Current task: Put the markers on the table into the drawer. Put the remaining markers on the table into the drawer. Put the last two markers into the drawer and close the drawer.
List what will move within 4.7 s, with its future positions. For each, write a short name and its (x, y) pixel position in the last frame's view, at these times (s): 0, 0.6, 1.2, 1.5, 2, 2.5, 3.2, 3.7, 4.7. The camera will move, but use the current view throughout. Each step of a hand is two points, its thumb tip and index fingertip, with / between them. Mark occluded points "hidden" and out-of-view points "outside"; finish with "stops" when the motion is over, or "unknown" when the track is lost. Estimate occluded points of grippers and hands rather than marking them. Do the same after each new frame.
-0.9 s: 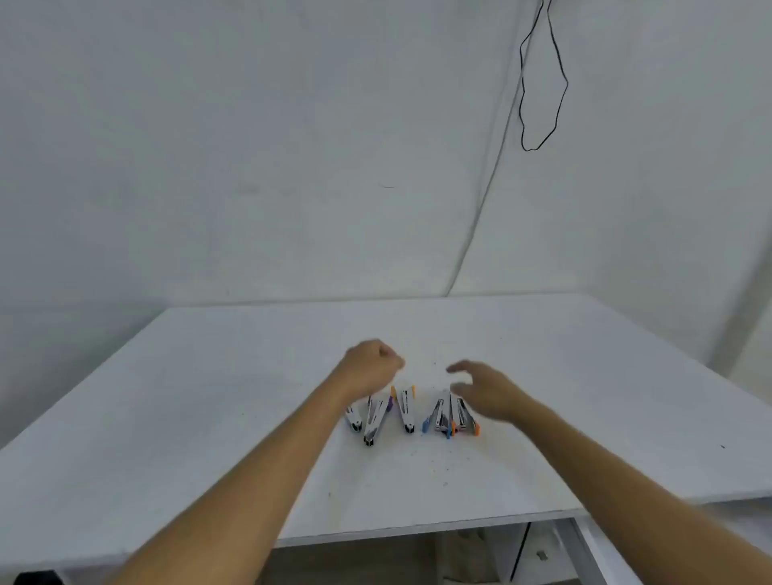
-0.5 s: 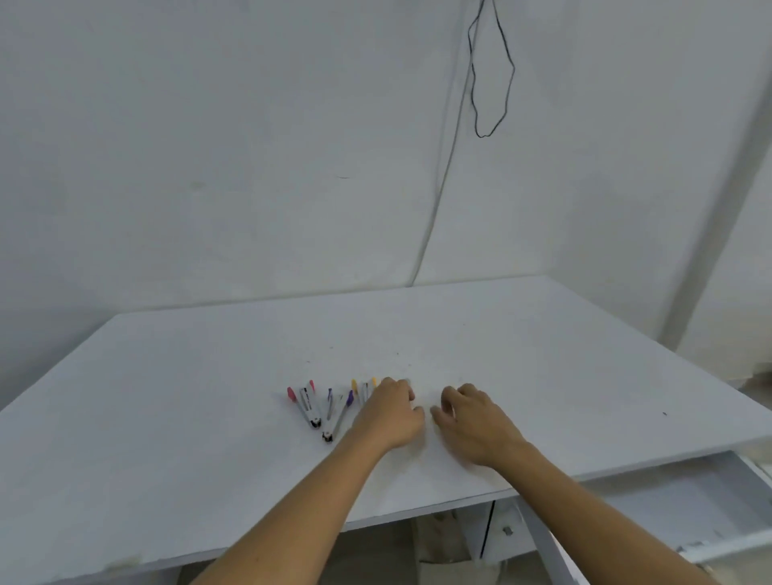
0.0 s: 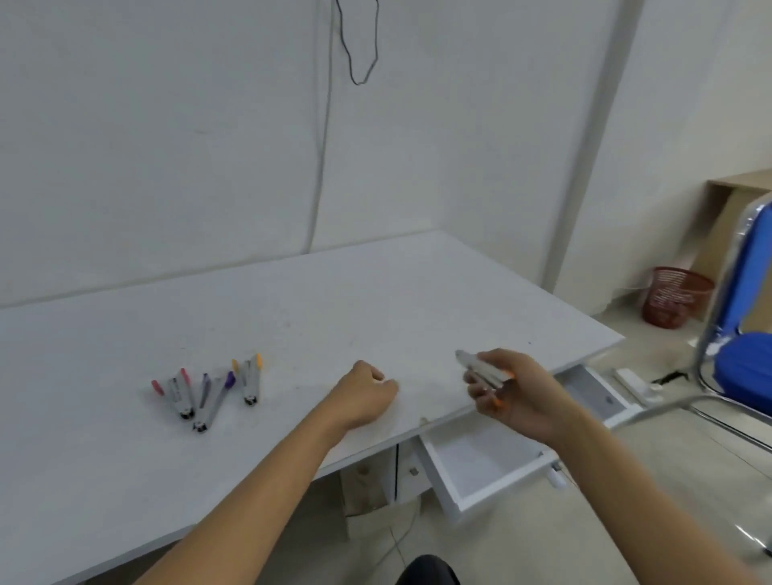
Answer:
blue-capped markers: (416, 405) (509, 422) (539, 419) stops
orange-capped markers: (485, 373) (541, 403) (556, 405) stops
purple-capped markers: (211, 402) (211, 402) (211, 402) (211, 402) (222, 392) (257, 400) (454, 447) (494, 447) (490, 427)
yellow-capped markers: (249, 380) (249, 380) (249, 380) (249, 380) (249, 380) (297, 386) (517, 452) (515, 413) (521, 421)
left hand: (394, 383)/(389, 385) (528, 451)/(522, 446) (533, 442)/(513, 421) (444, 413)/(456, 399) (217, 411)/(210, 407) (253, 399)/(242, 379) (472, 432)/(466, 451) (503, 474)/(500, 463) (275, 408)/(287, 388)
right hand: (475, 360)/(461, 363) (551, 410)/(546, 410) (593, 387)/(563, 370) (470, 373)/(451, 362) (254, 400)/(264, 358) (330, 391)/(314, 376) (537, 461)/(531, 465) (525, 426)/(530, 428) (374, 395)/(355, 395)

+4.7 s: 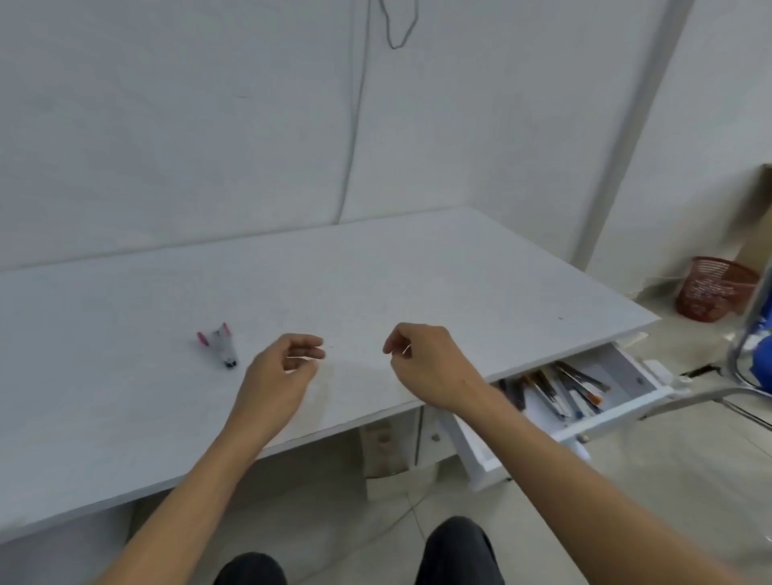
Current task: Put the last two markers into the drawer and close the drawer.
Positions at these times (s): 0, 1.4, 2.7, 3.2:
pink-capped markers: (221, 346) (472, 403) (490, 396) hidden
white desk drawer: (557, 404) (557, 404) (544, 408) (496, 403)
left hand: (312, 359)/(323, 342) (372, 378)/(379, 365) (477, 368)/(476, 350) (477, 363)/(477, 346)
right hand: (406, 354)/(386, 354) (490, 421)/(479, 411) (527, 444)/(589, 417) (496, 379)/(502, 367)

